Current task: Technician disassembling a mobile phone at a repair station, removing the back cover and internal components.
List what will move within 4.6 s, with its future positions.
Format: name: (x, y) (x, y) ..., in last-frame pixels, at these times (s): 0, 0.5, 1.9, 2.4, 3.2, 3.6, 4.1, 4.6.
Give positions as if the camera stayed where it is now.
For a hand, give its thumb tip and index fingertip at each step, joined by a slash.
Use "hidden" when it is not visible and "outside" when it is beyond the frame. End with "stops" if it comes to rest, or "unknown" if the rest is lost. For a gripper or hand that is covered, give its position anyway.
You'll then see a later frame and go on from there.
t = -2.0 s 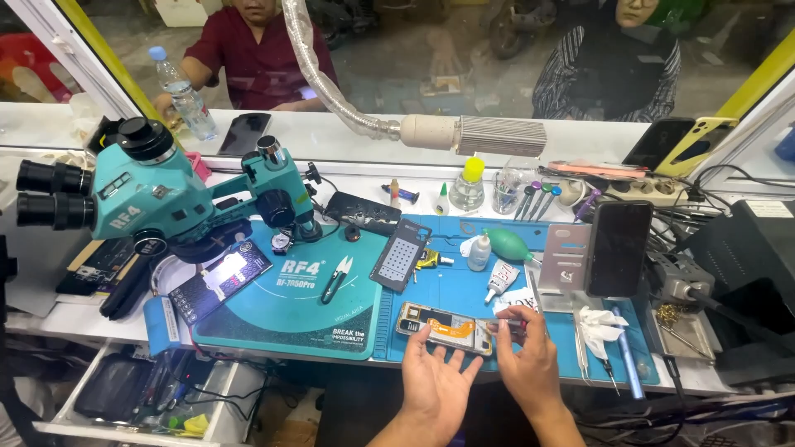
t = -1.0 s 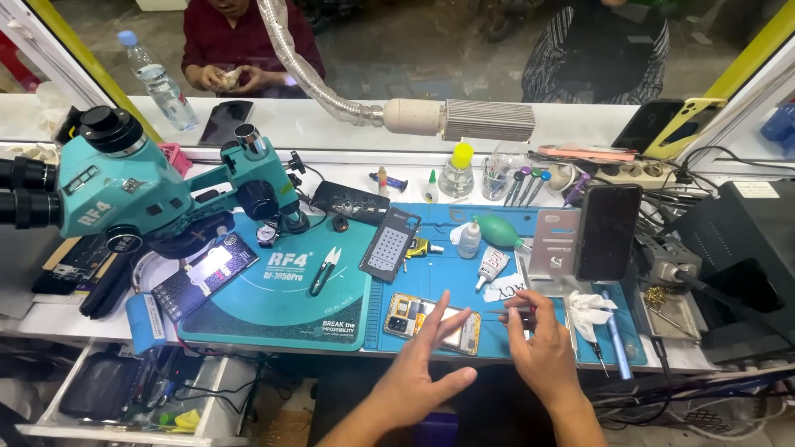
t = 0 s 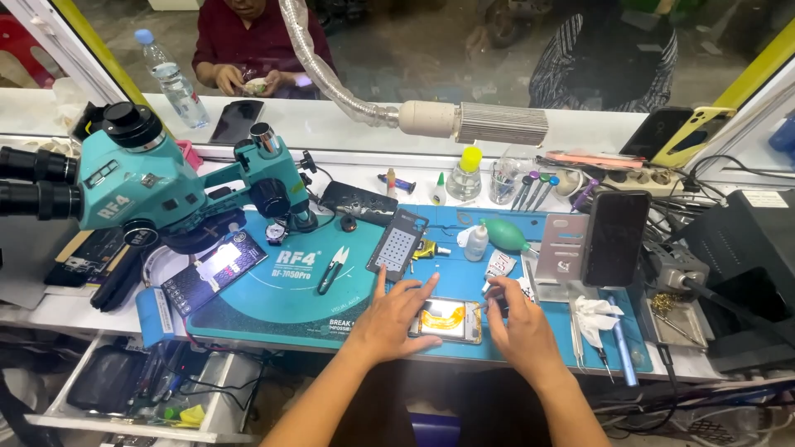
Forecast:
silver precision screwdriver with red cap: (492, 296) (491, 290) (491, 291) (494, 290) (478, 295) (484, 299) stops
left hand: (440, 342)/(437, 275) (440, 343)/(436, 274) (440, 344)/(438, 278) (439, 343)/(437, 278) (442, 341)/(447, 292) (475, 336)/(468, 330) (463, 326)/(458, 325) (461, 325)/(461, 316)
right hand: (492, 307)/(490, 284) (486, 293)/(494, 294) (488, 296)/(492, 287) (492, 286)/(501, 281) (472, 296)/(481, 299) (486, 289)/(501, 290) (483, 310)/(485, 293) (487, 298)/(490, 291)

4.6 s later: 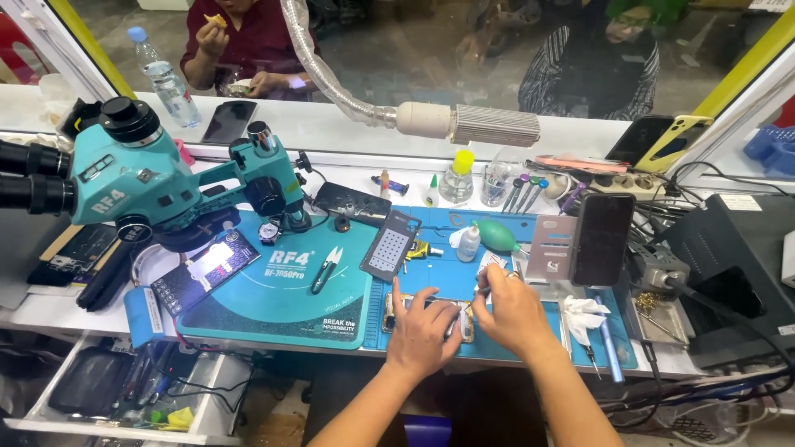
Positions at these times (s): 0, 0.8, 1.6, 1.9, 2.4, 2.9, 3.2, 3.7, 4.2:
silver precision screwdriver with red cap: (478, 298) (506, 290) (520, 313) (521, 313) (525, 312) (522, 313) stops
left hand: (458, 322)/(458, 313) (458, 319)/(459, 311) (460, 308)/(463, 305) (463, 307)/(464, 304) (459, 306)/(457, 305) (464, 312)/(463, 310) (462, 313)/(461, 309) (465, 312)/(462, 310) (468, 313)/(464, 311)
right hand: (482, 297)/(486, 289) (508, 286)/(514, 282) (526, 306)/(535, 301) stops

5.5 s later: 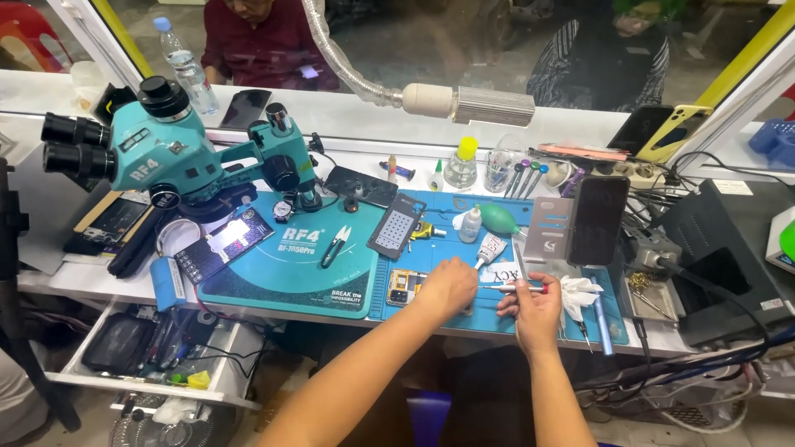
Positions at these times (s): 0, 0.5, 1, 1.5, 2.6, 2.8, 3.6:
left hand: (469, 285)/(465, 284) (468, 285)/(463, 282) (456, 283)/(461, 278) (464, 287)/(461, 284) (404, 242)/(403, 241) (383, 243)/(381, 242) (385, 245)/(385, 245)

